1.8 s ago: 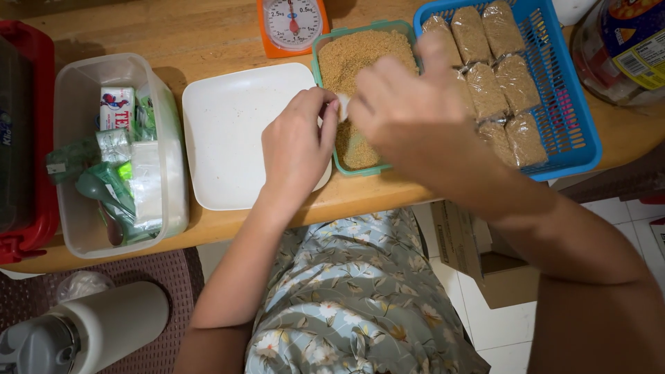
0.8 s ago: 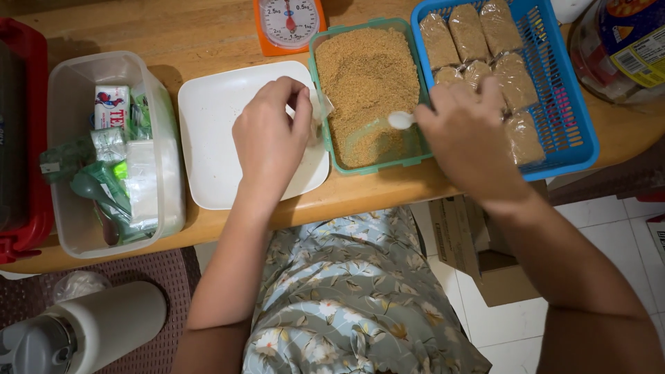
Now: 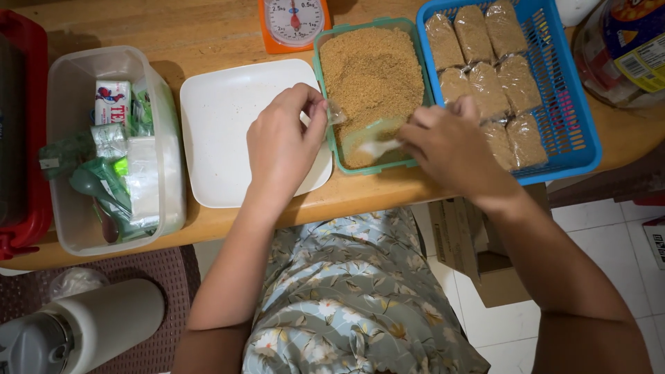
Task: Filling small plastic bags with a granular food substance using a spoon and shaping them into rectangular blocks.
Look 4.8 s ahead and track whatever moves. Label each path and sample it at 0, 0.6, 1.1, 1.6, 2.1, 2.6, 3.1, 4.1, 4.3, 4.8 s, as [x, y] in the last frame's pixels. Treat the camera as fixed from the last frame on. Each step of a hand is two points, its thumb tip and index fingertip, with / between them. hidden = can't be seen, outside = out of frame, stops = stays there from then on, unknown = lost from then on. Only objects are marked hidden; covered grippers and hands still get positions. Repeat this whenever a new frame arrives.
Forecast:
white plastic spoon: [395, 144] [427, 141] [381, 144] [388, 144] [410, 133] [399, 129] [383, 125] [371, 102] [420, 94] [384, 135]
clear plastic bag of brown granules: [332, 114] [333, 115] [332, 115] [337, 119] [344, 127] [336, 132] [353, 127] [339, 111] stops
left hand: [321, 106]/[322, 108] [321, 110]/[321, 115] [321, 108]/[322, 111] [329, 111]/[327, 115] [339, 123]/[341, 123] [345, 122]/[348, 120] [351, 118]/[354, 119] [336, 104]/[337, 106] [330, 105]/[333, 103] [327, 103]/[331, 103]
right hand: [406, 141]/[407, 138] [432, 132]/[438, 138] [386, 146]/[383, 144] [392, 146]/[386, 144] [422, 141]/[417, 129] [413, 135]/[408, 125] [390, 130]/[392, 128] [391, 81]/[396, 94] [423, 88]/[432, 88] [391, 137]/[393, 135]

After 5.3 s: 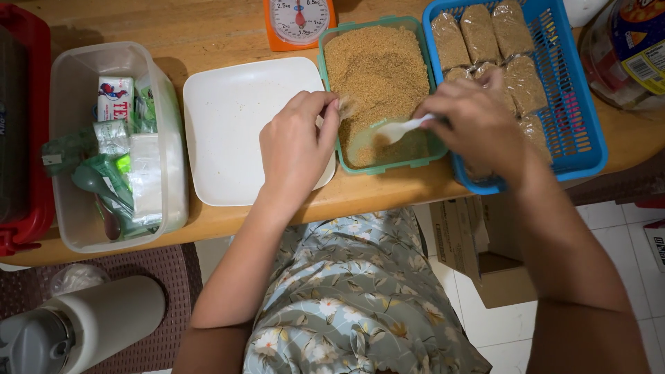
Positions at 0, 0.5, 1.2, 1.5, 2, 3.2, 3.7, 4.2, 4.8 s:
white plastic spoon: [412, 125] [386, 149] [386, 148] [388, 146] [411, 126] [343, 107] [403, 72] [411, 140] [414, 139]
clear plastic bag of brown granules: [343, 107] [345, 107] [346, 109] [345, 111] [349, 115] [335, 109] [306, 105] [286, 90] [303, 100]
left hand: [331, 103]/[335, 103] [333, 103]/[337, 103] [333, 106]/[336, 105] [332, 107]/[335, 107] [343, 109]/[344, 111] [325, 104]/[330, 101] [284, 72]/[294, 79] [228, 19]/[243, 21] [233, 82]/[198, 22]
right hand: [420, 128]/[423, 122] [394, 150]/[392, 147] [388, 152]/[388, 145] [393, 149]/[391, 145] [423, 132]/[422, 124] [362, 90]/[363, 104] [409, 70]/[407, 75] [413, 137]/[422, 134] [293, 41]/[284, 49]

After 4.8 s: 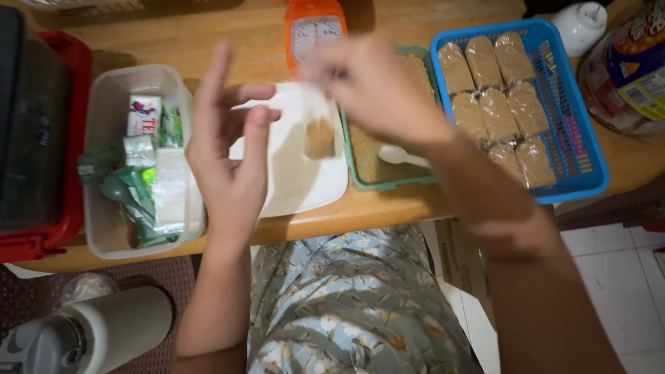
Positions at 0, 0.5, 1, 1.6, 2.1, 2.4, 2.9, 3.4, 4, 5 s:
clear plastic bag of brown granules: [318, 123] [311, 31] outside outside [310, 80] [320, 158] [294, 179] [306, 190] stops
left hand: [263, 106]/[239, 58] [274, 126]/[247, 79] [274, 144]/[284, 132] [302, 160]/[292, 119] [310, 165]/[301, 131] [332, 170]/[338, 154] [284, 149]/[307, 147] [300, 156]/[334, 154] [306, 156]/[338, 154] [306, 156]/[337, 150]
right hand: [312, 72]/[303, 79] outside outside outside unknown

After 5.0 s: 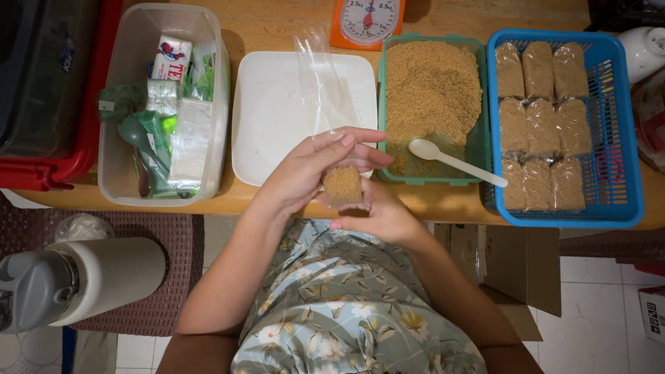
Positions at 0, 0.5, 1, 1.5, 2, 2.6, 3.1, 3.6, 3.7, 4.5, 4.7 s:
clear plastic bag of brown granules: [340, 171] [341, 176] [339, 187] [342, 177] [344, 180] [344, 182] [350, 189] [353, 190] [353, 190] [330, 225] [366, 172]
left hand: [353, 138]/[384, 137] [354, 139]/[385, 134] [304, 55]/[359, 53] [341, 127]/[373, 141] [338, 128]/[365, 137] [344, 128]/[366, 141] [340, 125]/[354, 149] [339, 124]/[353, 150] [338, 124]/[352, 149] [370, 179]/[369, 209] [367, 177]/[363, 208]
right hand: [327, 218]/[327, 187] [333, 217]/[327, 183] [334, 210]/[325, 202] [332, 216]/[324, 196] [344, 202]/[328, 193] [340, 193]/[329, 193] [332, 188]/[338, 205] [339, 187]/[344, 206] [339, 186]/[344, 206] [359, 150]/[329, 162] [411, 113]/[352, 113]

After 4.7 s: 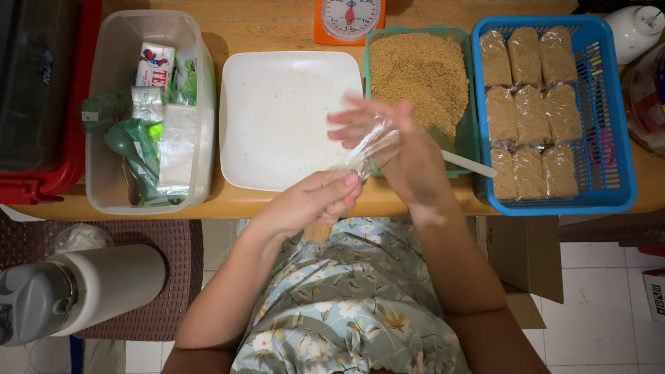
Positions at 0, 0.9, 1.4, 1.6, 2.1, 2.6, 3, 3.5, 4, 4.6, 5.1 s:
clear plastic bag of brown granules: [351, 169] [357, 180] [318, 160] [323, 161] [331, 166] [320, 156] [324, 157] [331, 158] [334, 165] [324, 165] [322, 160]
left hand: [354, 175]/[351, 206] [363, 177]/[376, 202] [305, 128]/[321, 141] [313, 130]/[328, 144] [326, 145]/[348, 154] [307, 127]/[333, 135] [315, 128]/[337, 120] [320, 134]/[345, 126] [326, 144]/[357, 136] [313, 126]/[339, 134] [307, 124]/[329, 127]
right hand: [392, 108]/[335, 111] [392, 127]/[336, 118] [322, 194]/[312, 186] [328, 192]/[326, 185] [335, 183]/[331, 177] [328, 182]/[322, 183] [334, 178]/[324, 178] [339, 171]/[329, 174] [337, 179]/[328, 178] [337, 187]/[320, 184] [330, 189]/[323, 206]

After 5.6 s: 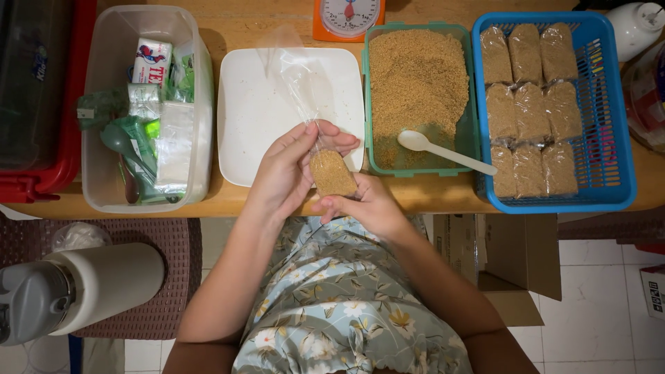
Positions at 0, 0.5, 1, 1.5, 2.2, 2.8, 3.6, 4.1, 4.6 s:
clear plastic bag of brown granules: [327, 161] [335, 169] [341, 179] [344, 183] [322, 161] [327, 161] [333, 169] [338, 167] [329, 161]
left hand: [315, 126]/[336, 131] [332, 140]/[354, 148] [332, 139]/[354, 148] [329, 143]/[349, 152] [309, 125]/[323, 140] [314, 125]/[329, 141] [324, 133]/[338, 146] [334, 135]/[354, 147] [318, 126]/[334, 134]
right hand: [322, 202]/[321, 197] [329, 188]/[331, 148] [335, 171]/[338, 169] [330, 179]/[329, 153] [322, 197]/[317, 191] [327, 184]/[328, 194] [334, 178]/[331, 185] [323, 187]/[330, 158] [316, 196]/[322, 178]

